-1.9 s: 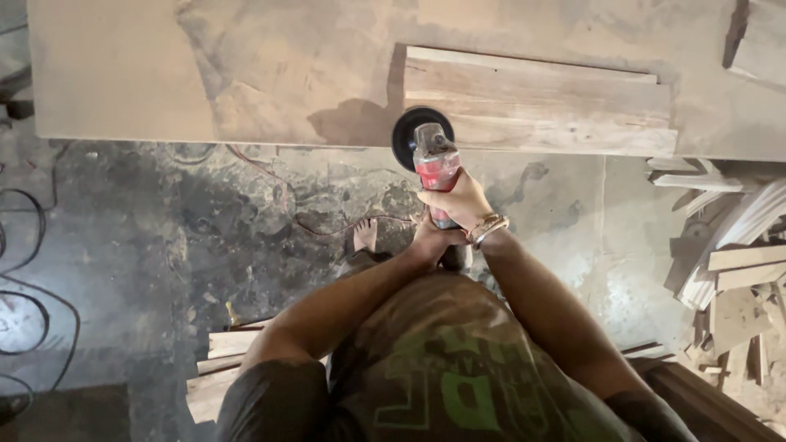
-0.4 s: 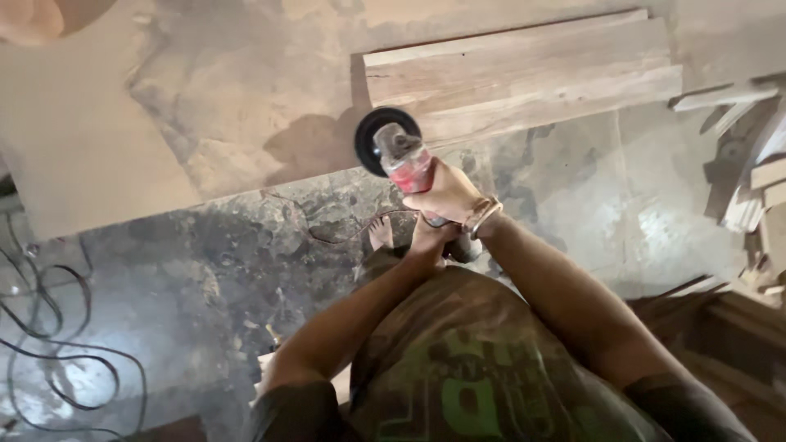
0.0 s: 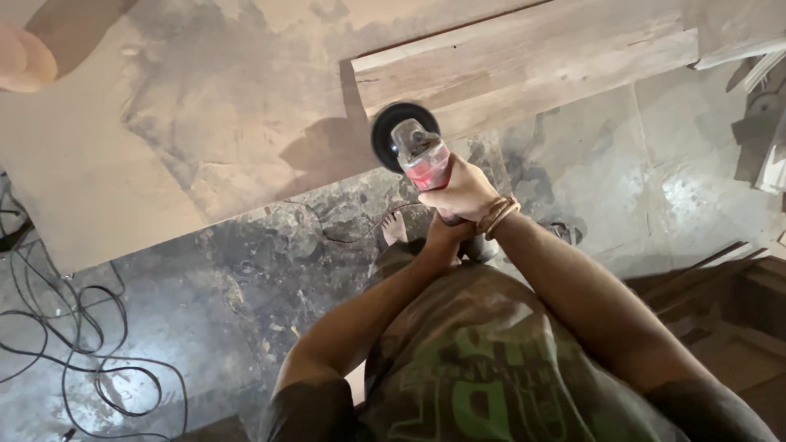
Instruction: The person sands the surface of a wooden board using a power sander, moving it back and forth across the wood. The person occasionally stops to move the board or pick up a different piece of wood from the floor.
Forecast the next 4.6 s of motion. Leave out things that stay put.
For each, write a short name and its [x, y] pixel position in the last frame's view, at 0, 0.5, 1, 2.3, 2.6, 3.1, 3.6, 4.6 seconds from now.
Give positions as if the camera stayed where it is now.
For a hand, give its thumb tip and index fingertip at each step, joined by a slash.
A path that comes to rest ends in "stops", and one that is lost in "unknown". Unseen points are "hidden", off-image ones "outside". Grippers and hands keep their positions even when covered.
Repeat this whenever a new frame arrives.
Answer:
red angle grinder sander with black disc: [418, 152] [440, 148] [454, 145] [447, 121] [406, 128] [417, 141] [415, 138] [405, 161]
left hand: [477, 227]/[471, 208] [495, 226]/[498, 204] [503, 225]/[504, 209] [495, 203]/[496, 180] [468, 200]/[468, 183] [473, 212]/[470, 186] [475, 212]/[473, 188] [469, 228]/[465, 204]
right hand: [422, 196]/[429, 161] [441, 192]/[449, 161] [452, 187]/[461, 166] [442, 161]/[445, 143] [408, 172]/[412, 148] [417, 185]/[418, 164] [415, 188]/[418, 158] [409, 204]/[414, 170]

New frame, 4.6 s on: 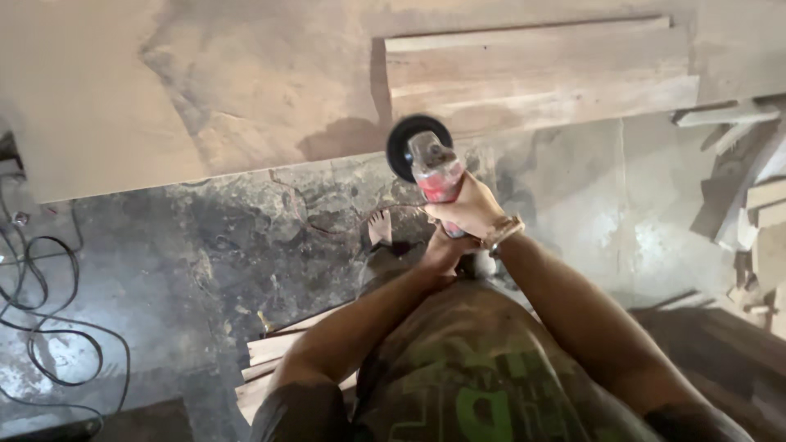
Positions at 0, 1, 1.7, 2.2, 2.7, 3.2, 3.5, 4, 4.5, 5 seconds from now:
red angle grinder sander with black disc: [431, 165] [472, 145] [563, 154] [625, 160] [656, 154] [591, 139] [512, 118] [406, 135] [444, 156] [538, 159]
left hand: [481, 243]/[480, 218] [508, 238]/[509, 215] [589, 236]/[582, 221] [649, 237]/[636, 224] [668, 223]/[661, 212] [600, 216]/[608, 199] [521, 217]/[538, 193] [459, 241]/[467, 218] [493, 243]/[494, 223] [556, 241]/[555, 227]
right hand: [430, 208]/[439, 175] [473, 184]/[496, 165] [565, 190]/[586, 170] [621, 198]/[643, 177] [642, 187]/[660, 173] [566, 169]/[586, 163] [487, 155]/[510, 145] [411, 181]/[429, 151] [452, 202]/[465, 177] [535, 198]/[555, 178]

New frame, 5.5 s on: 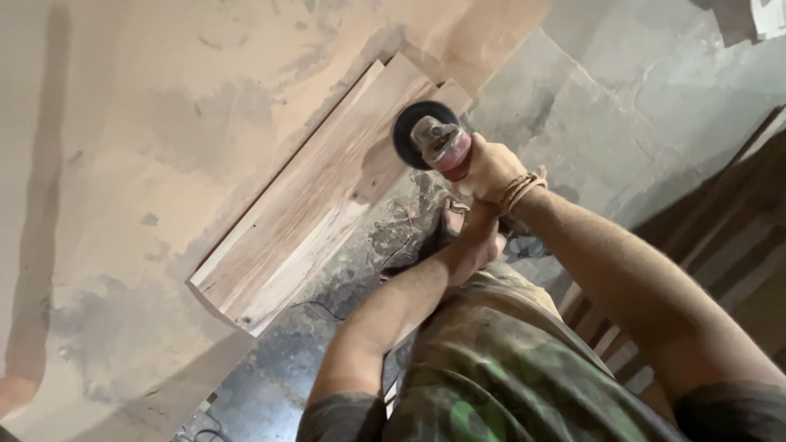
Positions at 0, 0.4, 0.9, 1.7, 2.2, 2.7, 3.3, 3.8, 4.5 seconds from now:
red angle grinder sander with black disc: [438, 142] [459, 122] [472, 110] [387, 176] [295, 265] [342, 228] [447, 148] [482, 112] [440, 139]
left hand: [510, 195]/[507, 180] [531, 173]/[528, 161] [539, 172]/[536, 159] unknown
right hand: [456, 184]/[465, 146] [478, 166]/[489, 129] [483, 151]/[498, 118] [395, 217]/[414, 187] [331, 290]/[325, 249] [373, 260]/[376, 226] [465, 189]/[473, 152] [494, 155]/[503, 116] [441, 182]/[461, 155]

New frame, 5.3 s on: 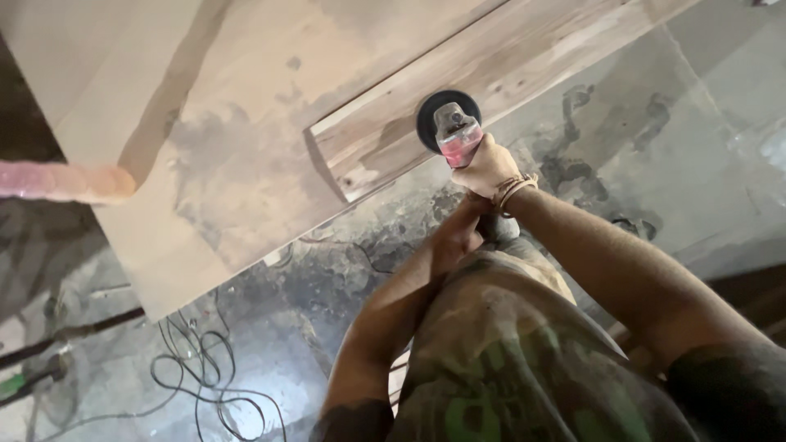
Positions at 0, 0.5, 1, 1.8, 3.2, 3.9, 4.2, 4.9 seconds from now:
red angle grinder sander with black disc: [456, 133] [386, 164] [356, 177] [388, 165] [426, 151] [522, 120] [568, 106] [658, 82]
left hand: [494, 200]/[502, 188] [449, 220]/[455, 209] [424, 222]/[423, 200] [449, 221]/[454, 202] [486, 209]/[488, 187] [578, 185]/[578, 173] [624, 175]/[622, 166] [707, 152]/[704, 146]
right hand: [457, 172]/[482, 150] [397, 201]/[416, 171] [371, 215]/[385, 179] [393, 206]/[404, 176] [435, 187]/[449, 159] [528, 157]/[548, 129] [573, 143]/[595, 116] [657, 124]/[672, 98]

